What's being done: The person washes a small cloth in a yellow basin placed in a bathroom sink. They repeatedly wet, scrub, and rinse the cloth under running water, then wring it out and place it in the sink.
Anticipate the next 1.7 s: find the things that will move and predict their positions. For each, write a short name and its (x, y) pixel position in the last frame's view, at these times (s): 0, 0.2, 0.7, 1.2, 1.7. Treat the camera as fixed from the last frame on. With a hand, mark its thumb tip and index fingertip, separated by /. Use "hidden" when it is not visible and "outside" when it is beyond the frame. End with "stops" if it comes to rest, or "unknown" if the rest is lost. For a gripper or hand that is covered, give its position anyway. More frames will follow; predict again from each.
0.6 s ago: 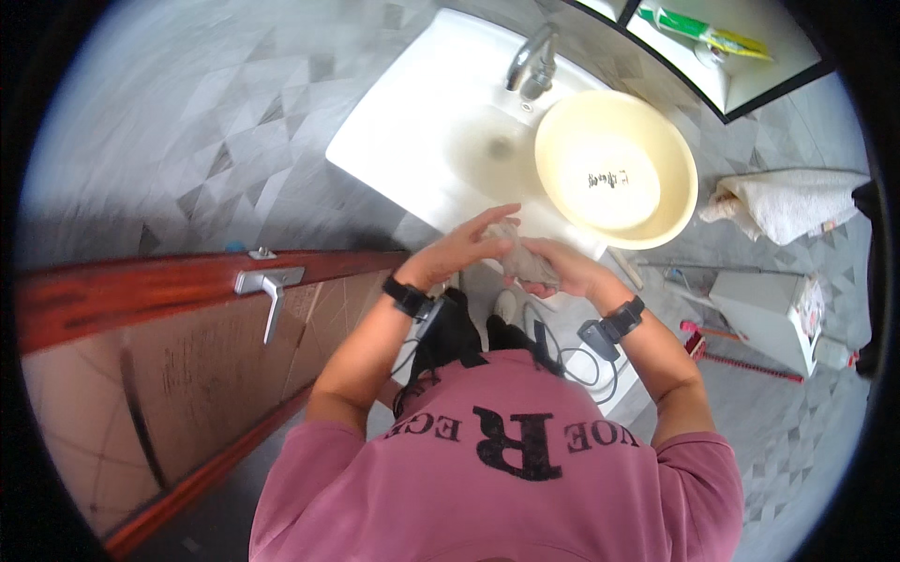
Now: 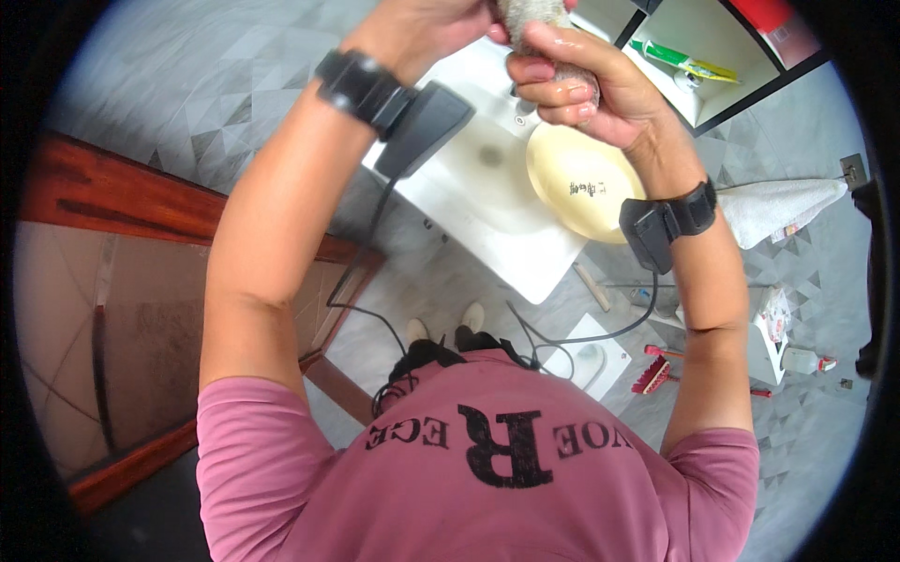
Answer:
small grey cloth: (546, 34) (543, 17) (494, 139) (461, 225) (274, 390)
left hand: outside outside (511, 20)/(523, 6) (424, 221)/(433, 230) (248, 399)/(269, 383)
right hand: (539, 12)/(498, 44) (503, 38)/(527, 59) (492, 80)/(512, 63) (458, 207)/(467, 224) (279, 400)/(266, 384)

